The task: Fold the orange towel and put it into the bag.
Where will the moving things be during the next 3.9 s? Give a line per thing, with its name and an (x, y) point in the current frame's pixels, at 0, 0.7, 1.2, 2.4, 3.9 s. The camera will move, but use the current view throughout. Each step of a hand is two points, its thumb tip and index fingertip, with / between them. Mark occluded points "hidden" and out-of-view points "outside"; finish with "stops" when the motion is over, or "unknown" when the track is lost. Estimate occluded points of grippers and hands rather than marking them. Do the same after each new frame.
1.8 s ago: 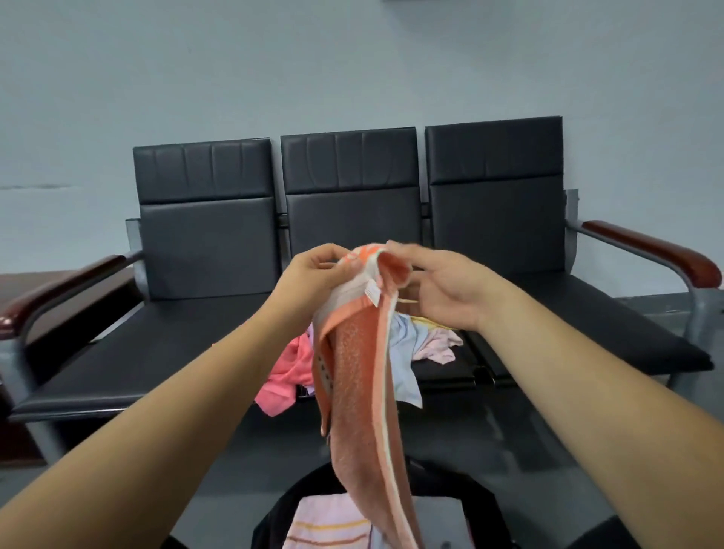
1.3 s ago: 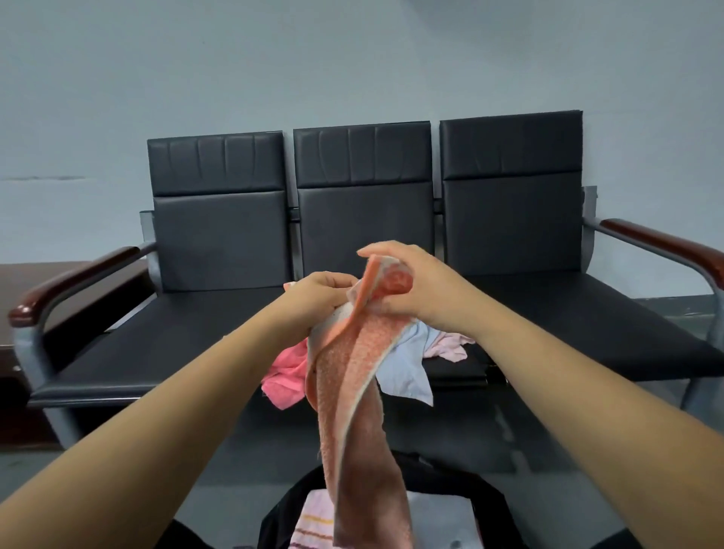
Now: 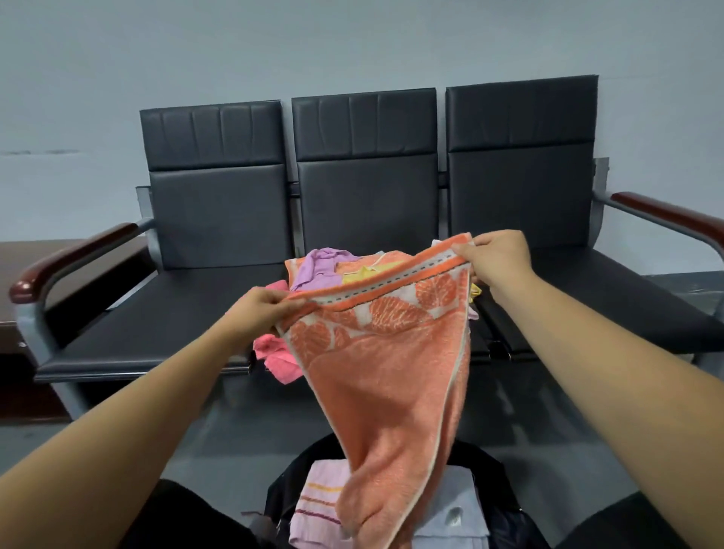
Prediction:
orange towel with leaf-patterned border: (390, 379) (375, 382) (375, 382) (355, 313) (376, 336)
left hand: (309, 304)/(308, 311) (367, 243)/(362, 259) (359, 264)/(351, 278) (305, 122)/(306, 131) (357, 286)/(365, 286)
right hand: (454, 246)/(459, 256) (385, 238)/(381, 247) (390, 244)/(389, 251) (410, 143)/(404, 141) (413, 257)/(405, 266)

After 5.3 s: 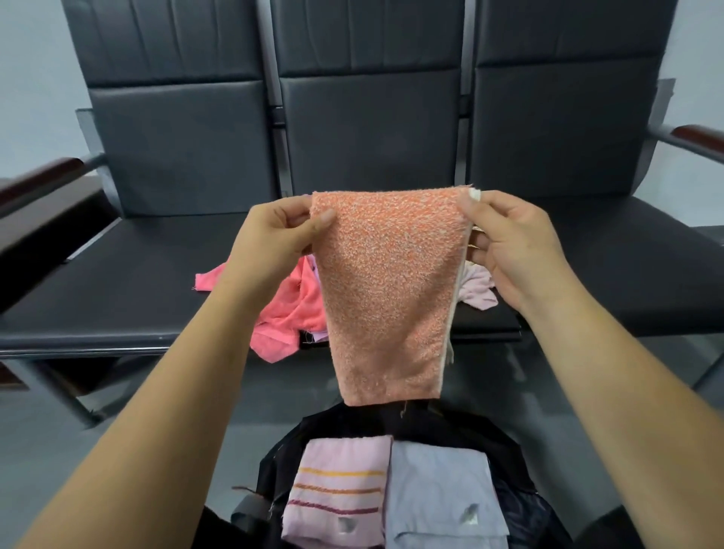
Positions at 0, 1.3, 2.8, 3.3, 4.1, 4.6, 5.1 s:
orange towel with leaf-patterned border: (391, 292) (396, 293) (392, 298) (386, 325) (388, 303) (398, 322) (451, 488)
left hand: (332, 216)/(341, 214) (344, 235)/(333, 175) (343, 266)/(348, 258) (363, 290)/(354, 260) (351, 295)/(338, 259) (348, 267)/(348, 262) (407, 422)/(391, 425)
right hand: (459, 200)/(448, 209) (437, 243)/(459, 183) (426, 268)/(420, 243) (424, 295)/(418, 262) (417, 287)/(424, 247) (434, 270)/(435, 262) (477, 443)/(485, 446)

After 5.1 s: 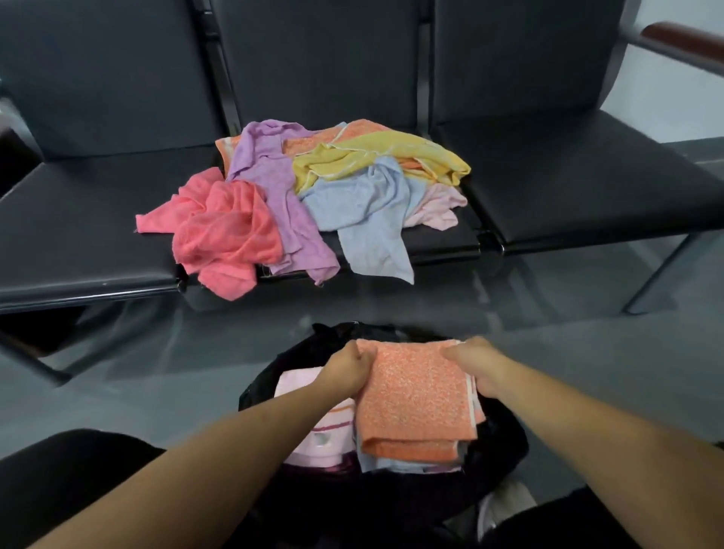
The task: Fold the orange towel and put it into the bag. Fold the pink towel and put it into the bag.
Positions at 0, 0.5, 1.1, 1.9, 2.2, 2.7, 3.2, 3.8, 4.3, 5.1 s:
bright pink towel: (221, 232) (221, 232) (218, 218) (250, 203) (270, 216) (303, 275) (306, 282) (276, 321) (293, 269) (268, 130)
left hand: (371, 344)/(358, 349) (366, 333)/(362, 340) (248, 218)/(242, 215) (243, 172)/(238, 174) (217, 156)/(274, 188) (316, 245)/(328, 223) (258, 224)/(246, 238) (307, 219)/(303, 231) (268, 270)/(237, 270) outside
right hand: (439, 357)/(447, 359) (428, 332)/(435, 336) (339, 229)/(337, 234) (266, 172)/(261, 176) (281, 187)/(276, 183) (325, 190)/(310, 230) (343, 213)/(335, 199) (300, 225)/(311, 232) (349, 152)/(356, 158) outside

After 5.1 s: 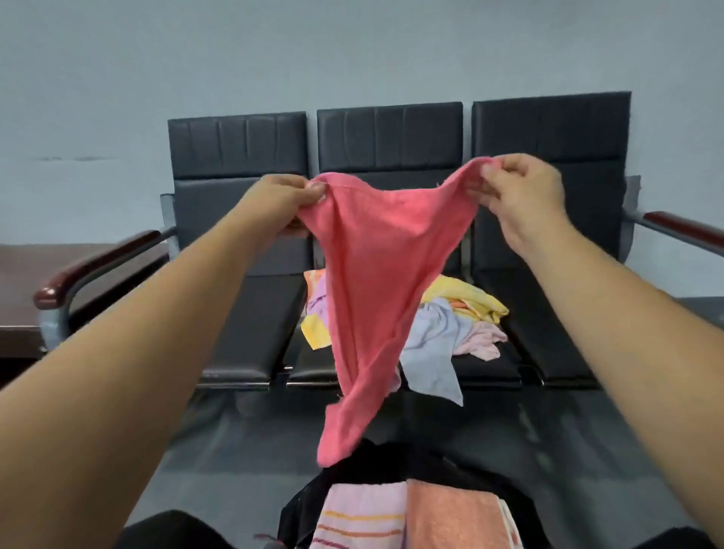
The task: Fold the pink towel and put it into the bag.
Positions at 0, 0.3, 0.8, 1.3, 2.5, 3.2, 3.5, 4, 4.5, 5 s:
bright pink towel: (379, 289) (399, 353) (383, 370) (405, 360) (392, 327) (403, 359) (396, 369) (391, 354) (412, 365) (392, 359)
left hand: (328, 194)/(325, 209) (323, 193)/(331, 182) (374, 205)/(375, 218) (351, 269)/(347, 281) (361, 174)/(353, 181) (381, 325)/(392, 323) (362, 298)/(391, 301) (354, 277)/(368, 278) (380, 320)/(391, 319) (373, 310)/(381, 296)
right hand: (477, 179)/(476, 177) (479, 192)/(472, 190) (380, 181)/(387, 214) (451, 216)/(454, 220) (416, 193)/(413, 190) (428, 252)/(422, 251) (413, 312)/(403, 310) (404, 318)/(390, 317) (422, 303)/(418, 301) (423, 306)/(410, 300)

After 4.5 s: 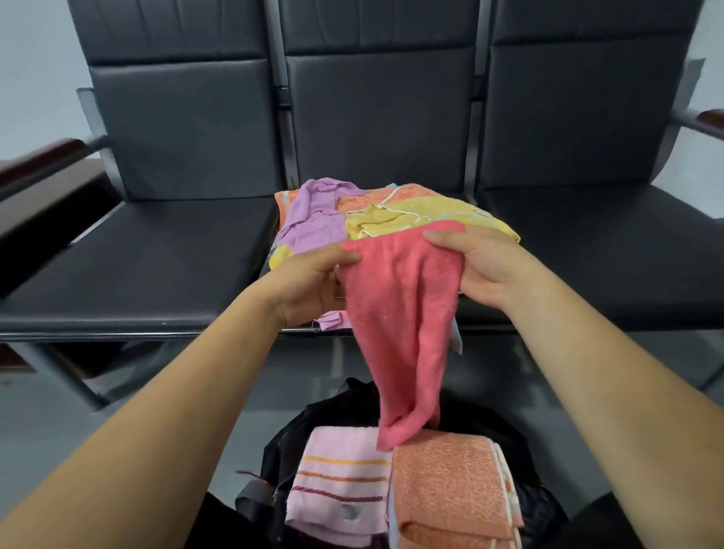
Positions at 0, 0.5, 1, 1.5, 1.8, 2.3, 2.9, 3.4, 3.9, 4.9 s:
bright pink towel: (403, 317) (375, 313) (381, 309) (382, 308) (380, 315) (382, 304) (378, 297) (376, 273) (395, 340) (381, 312)
left hand: (361, 259)/(376, 258) (350, 246)/(362, 226) (331, 226)/(340, 227) (325, 228)/(325, 244) (318, 246)/(328, 231) (321, 230)/(326, 238) (325, 232)/(320, 232) (341, 246)/(322, 165) (353, 300)/(358, 266) (345, 266)/(344, 270)
right hand: (418, 235)/(413, 232) (420, 241)/(403, 232) (432, 220)/(412, 219) (422, 223)/(410, 220) (433, 229)/(426, 220) (433, 217)/(419, 210) (428, 234)/(422, 221) (417, 238)/(419, 176) (401, 266)/(395, 254) (402, 261)/(401, 250)

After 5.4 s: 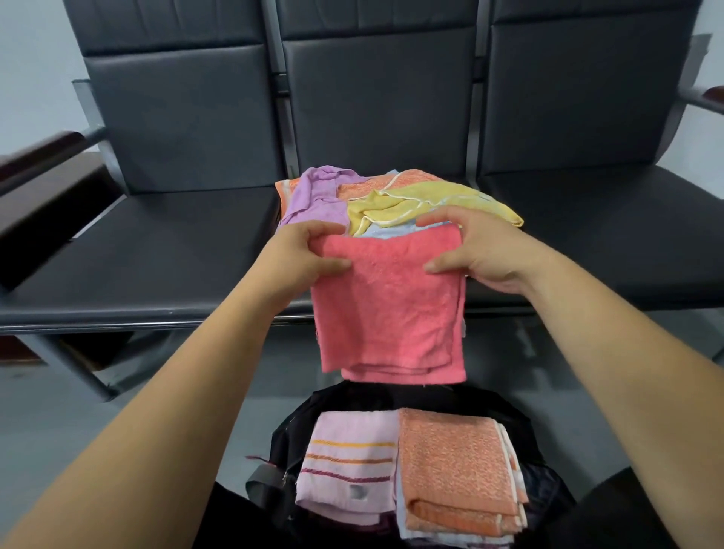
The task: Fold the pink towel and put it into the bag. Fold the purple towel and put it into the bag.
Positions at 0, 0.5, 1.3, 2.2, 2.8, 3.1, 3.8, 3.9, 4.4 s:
bright pink towel: (389, 306) (390, 290) (333, 455) (348, 459) (343, 429) (343, 429) (343, 429) (343, 429) hidden
purple towel: (318, 201) (318, 201) (318, 201) (318, 201) (318, 201) (323, 220) (311, 163) (316, 118) outside
left hand: (355, 267)/(347, 233) (353, 268)/(334, 265) (313, 396)/(301, 402) (320, 469)/(310, 475) (329, 281)/(327, 289) (335, 262)/(315, 251) (289, 163)/(288, 165) (275, 111)/(275, 113) outside
right hand: (420, 273)/(411, 231) (422, 243)/(428, 231) (374, 415)/(368, 412) (388, 413)/(388, 409) (393, 273)/(393, 278) (399, 241)/(406, 233) (386, 153)/(386, 159) (401, 88)/(401, 99) outside

